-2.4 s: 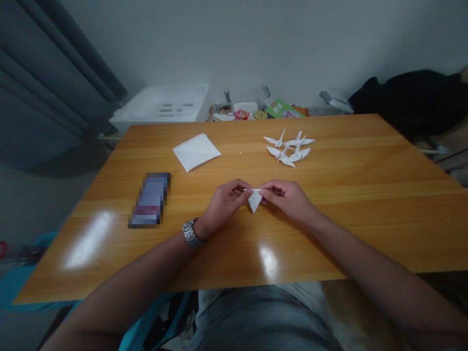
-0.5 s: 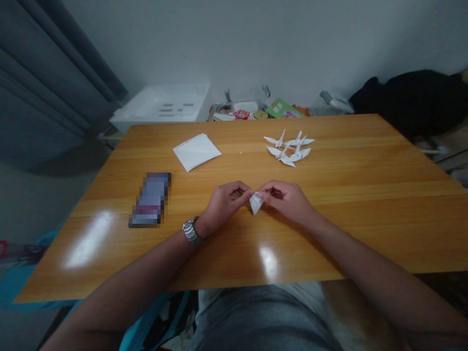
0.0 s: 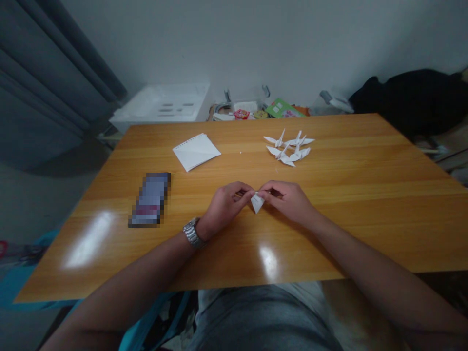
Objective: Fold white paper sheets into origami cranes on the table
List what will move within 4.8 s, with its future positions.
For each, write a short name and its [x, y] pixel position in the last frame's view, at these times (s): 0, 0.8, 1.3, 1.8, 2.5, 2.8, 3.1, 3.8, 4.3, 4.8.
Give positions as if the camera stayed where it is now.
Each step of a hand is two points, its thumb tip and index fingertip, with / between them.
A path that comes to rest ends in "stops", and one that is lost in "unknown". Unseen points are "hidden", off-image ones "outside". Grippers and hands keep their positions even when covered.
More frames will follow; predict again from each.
right hand: [260, 194]/[259, 198] [261, 192]/[258, 196] [258, 197]/[254, 188] [258, 195]/[257, 192] [261, 188]/[261, 192] [260, 190]/[257, 188] [262, 201]/[254, 191] [261, 203]/[253, 192] [265, 199]/[263, 198] [263, 214]/[258, 209]

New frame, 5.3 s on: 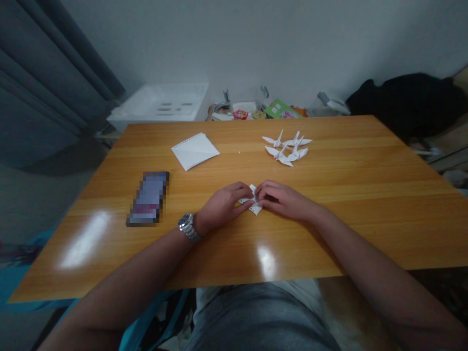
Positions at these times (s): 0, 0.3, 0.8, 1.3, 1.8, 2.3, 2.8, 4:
partly folded white origami paper: [254, 200] [253, 199] [253, 198] [253, 197] [254, 192] [253, 186] [252, 183] [254, 192]
left hand: [254, 204]/[256, 200] [251, 202]/[253, 194] [247, 198]/[250, 193] [247, 193]/[248, 192] [247, 187]/[247, 189] [245, 184]/[246, 185] [250, 175]/[254, 169] [253, 187]/[251, 184]
right hand: [260, 203]/[260, 205] [260, 197]/[261, 200] [257, 209]/[252, 196] [261, 194]/[256, 193] [259, 189]/[261, 192] [257, 188]/[256, 187] [256, 188]/[255, 180] [258, 190]/[254, 182]

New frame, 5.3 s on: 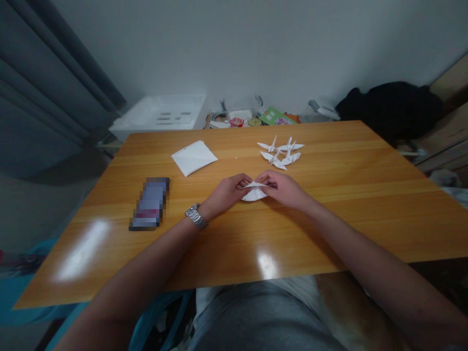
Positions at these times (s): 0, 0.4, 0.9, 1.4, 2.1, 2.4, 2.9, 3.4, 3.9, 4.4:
partly folded white origami paper: [254, 192] [254, 193] [255, 198] [259, 206] [256, 200] [256, 200] [256, 200] [255, 208] [255, 213] [255, 214]
left hand: [252, 189]/[254, 185] [249, 192]/[251, 188] [253, 193]/[251, 190] [254, 196]/[253, 193] [251, 191]/[248, 194] [251, 191]/[248, 194] [251, 192]/[247, 194] [254, 193]/[252, 192] [257, 195]/[255, 199] [258, 197]/[255, 200]
right hand: [261, 189]/[256, 184] [262, 192]/[259, 188] [260, 192]/[259, 190] [261, 198]/[257, 192] [264, 189]/[263, 189] [265, 186]/[265, 185] [265, 186]/[267, 185] [262, 191]/[262, 191] [258, 196]/[258, 196] [257, 197]/[257, 197]

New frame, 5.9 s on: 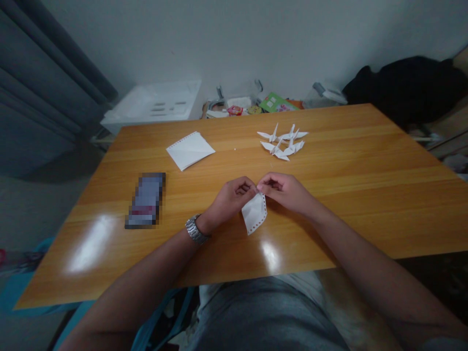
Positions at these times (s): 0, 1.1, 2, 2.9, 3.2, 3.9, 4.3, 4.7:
partly folded white origami paper: [254, 211] [254, 205] [251, 204] [253, 199] [254, 201] [255, 186] [260, 197] [261, 194]
left hand: [260, 190]/[256, 194] [256, 189]/[254, 191] [255, 189]/[253, 192] [252, 188]/[250, 190] [253, 189]/[252, 191] [244, 183]/[250, 177] [250, 188]/[255, 183] [247, 183]/[252, 180]

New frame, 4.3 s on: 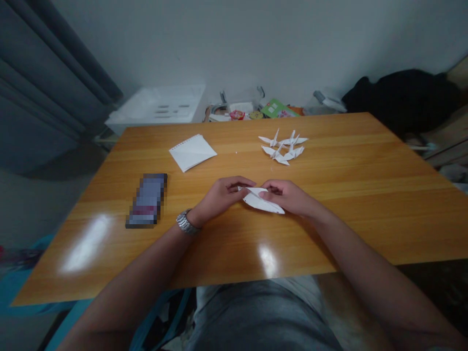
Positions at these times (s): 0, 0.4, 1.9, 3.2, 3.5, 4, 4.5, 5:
left hand: [250, 190]/[255, 186] [248, 185]/[253, 183] [253, 187]/[252, 183] [249, 183]/[255, 192] [255, 190]/[256, 190] [254, 195]/[254, 198] [252, 192]/[250, 196] [248, 189]/[246, 196]

